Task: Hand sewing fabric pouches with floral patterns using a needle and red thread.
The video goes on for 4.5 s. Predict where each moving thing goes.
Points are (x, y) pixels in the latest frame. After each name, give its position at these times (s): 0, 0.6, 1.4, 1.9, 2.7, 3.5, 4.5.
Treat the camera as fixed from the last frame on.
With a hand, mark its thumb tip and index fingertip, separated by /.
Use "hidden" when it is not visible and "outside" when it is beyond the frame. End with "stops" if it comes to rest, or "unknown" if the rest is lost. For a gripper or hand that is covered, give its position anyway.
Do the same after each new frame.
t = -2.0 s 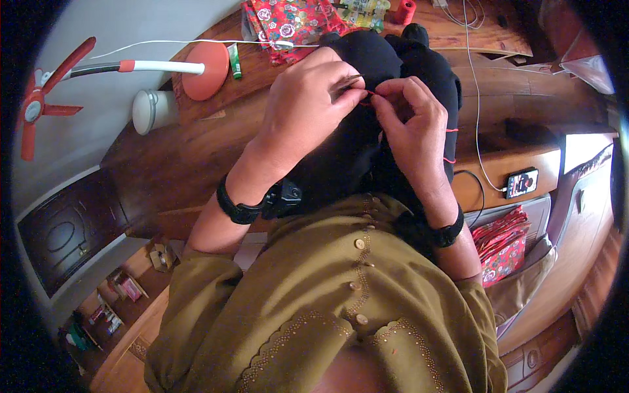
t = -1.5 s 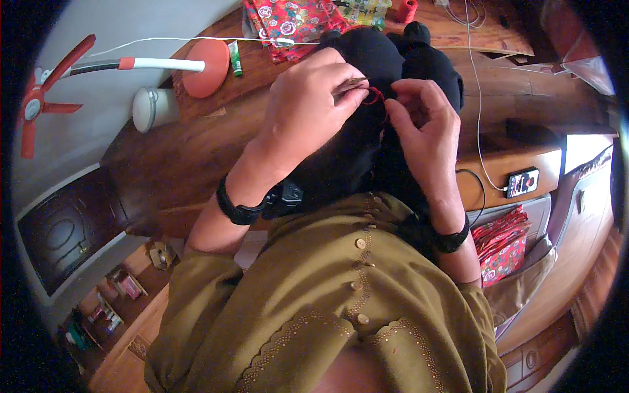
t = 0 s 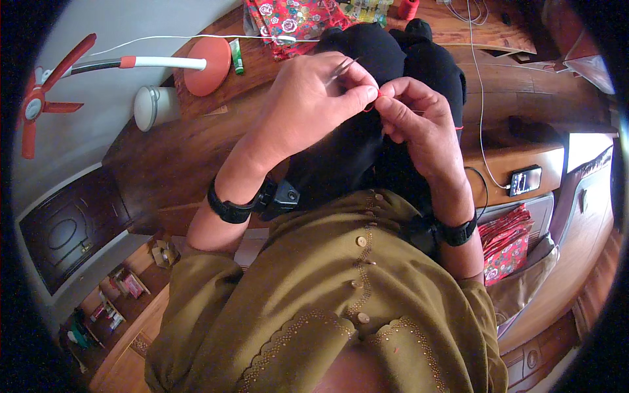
right hand: (382, 100)/(379, 102) (384, 100)/(387, 95) (387, 98)/(389, 97) (383, 100)/(386, 99) (385, 102)/(388, 97) (385, 99)/(388, 94) (400, 98)/(396, 89)

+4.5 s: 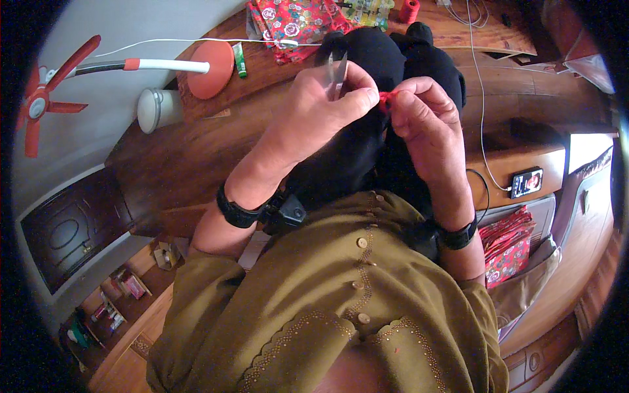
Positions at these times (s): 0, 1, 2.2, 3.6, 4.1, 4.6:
metal thread snips: (336, 77) (335, 80) (327, 76) (304, 77) (241, 74) (200, 83)
length of red thread: (384, 97) (382, 99) (379, 97) (389, 92) (385, 75) (356, 74)
left hand: (378, 97)/(373, 97) (374, 99)/(369, 104) (367, 98)/(357, 102) (333, 90)/(327, 89) (259, 78)/(260, 75) (230, 83)/(228, 91)
right hand: (399, 100)/(395, 92) (391, 99)/(388, 92) (415, 89)/(403, 91) (499, 118)/(497, 134) (584, 158)/(585, 170) (569, 73)/(563, 56)

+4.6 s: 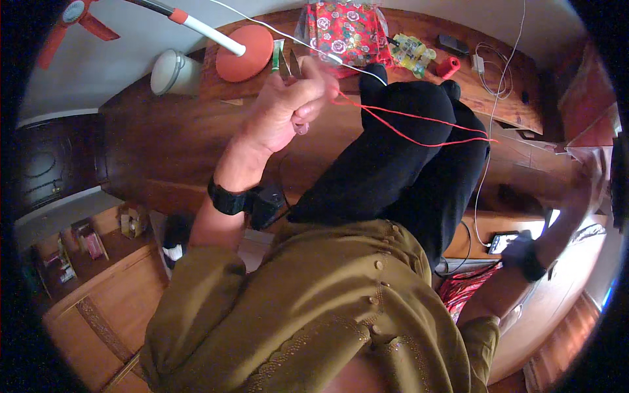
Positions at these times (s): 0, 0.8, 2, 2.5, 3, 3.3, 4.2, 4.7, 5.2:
metal thread snips: (288, 69) (393, 69) (179, 30) hidden hidden hidden (233, 20) (262, 17) (270, 23)
length of red thread: (418, 120) (432, 117) (410, 91) (409, 87) (397, 152) (409, 260) (354, 236) stops
bunch of red floral fabric pouches: (464, 287) (464, 287) (464, 287) (464, 287) (464, 287) (464, 287) (477, 299) stops
left hand: (321, 85)/(312, 90) (418, 94)/(426, 99) (191, 28)/outside (184, 23)/outside (174, 46)/(180, 32) (179, 59)/(182, 52) (245, 11)/(258, 6) (274, 16)/(289, 13) (283, 22)/(297, 20)
right hand: (569, 163)/(569, 149) (444, 97)/(445, 98) (529, 129)/(534, 117) (534, 155)/(529, 157) (535, 266)/(535, 264) (495, 349)/(492, 349) (464, 300)/(467, 307) (454, 298)/(455, 302) (456, 297)/(458, 301)

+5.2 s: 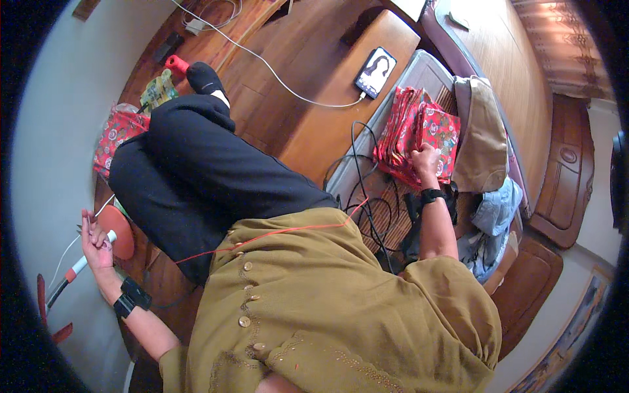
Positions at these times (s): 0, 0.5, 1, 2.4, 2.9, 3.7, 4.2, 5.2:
metal thread snips: (83, 231) (83, 229) (85, 233) hidden hidden hidden hidden (122, 196)
length of red thread: (280, 231) (277, 229) (277, 228) (223, 130) (238, 158) (224, 171) (173, 203) (156, 204)
bunch of red floral fabric pouches: (420, 136) (418, 129) (413, 131) (145, 133) (157, 168) (189, 178) (199, 178) (203, 188)
left hand: (84, 222)/(85, 209) (86, 223)/(88, 210) (86, 224)/(88, 212) (83, 218)/(93, 179) (117, 231)/(106, 210) (137, 206)/(139, 196) (116, 178)/(101, 174) (139, 188)/(132, 183)
right hand: (414, 151)/(421, 150) (399, 121)/(414, 129) (412, 138)/(414, 139) (145, 205)/(147, 193) (136, 251)/(134, 238) (189, 216)/(174, 201) (160, 158)/(168, 156) (147, 168)/(140, 168)

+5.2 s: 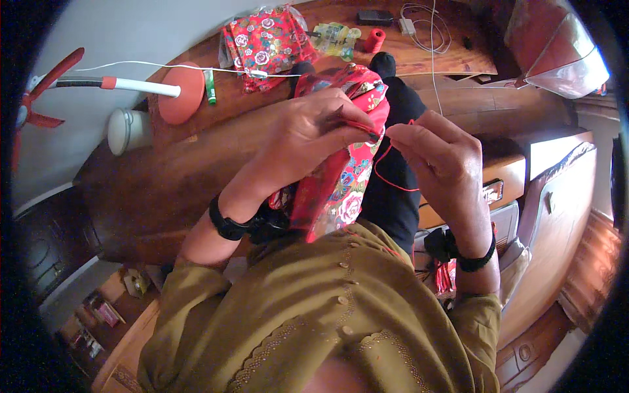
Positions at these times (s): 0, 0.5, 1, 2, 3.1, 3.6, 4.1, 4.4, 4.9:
metal thread snips: (336, 121) (332, 125) (331, 125) (336, 119) (337, 124) (312, 108) (313, 113) (318, 118) (333, 118)
left hand: (368, 140)/(368, 129) (365, 141)/(366, 129) (364, 140)/(368, 126) (371, 136)/(372, 125) (377, 143)/(379, 129) (364, 127)/(370, 123) (365, 131)/(372, 128) (366, 135)/(374, 130) (383, 138)/(383, 126)
right hand: (404, 144)/(402, 137) (398, 150)/(397, 143) (393, 142)/(391, 136) (405, 138)/(403, 132) (394, 142)/(390, 139) (388, 141)/(388, 140) (392, 143)/(391, 139) (391, 146)/(390, 142) (406, 135)/(397, 137)

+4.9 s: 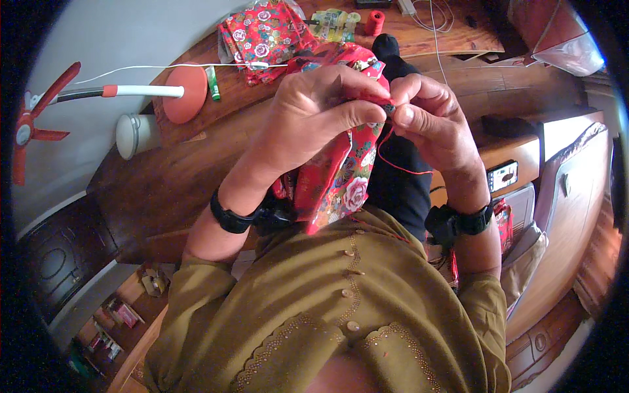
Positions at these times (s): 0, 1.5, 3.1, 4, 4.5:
metal thread snips: (324, 98) (316, 100) (316, 91) (307, 89) (305, 90)
length of red thread: (384, 160) (389, 161) (387, 159) (395, 170) (398, 173)
left hand: (379, 116)/(379, 103) (373, 119)/(377, 108) (371, 100)/(372, 95) stops
right hand: (404, 110)/(395, 113) (400, 126)/(397, 126) (406, 97)/(399, 103) (389, 123)/(387, 123) (389, 127)/(386, 127)

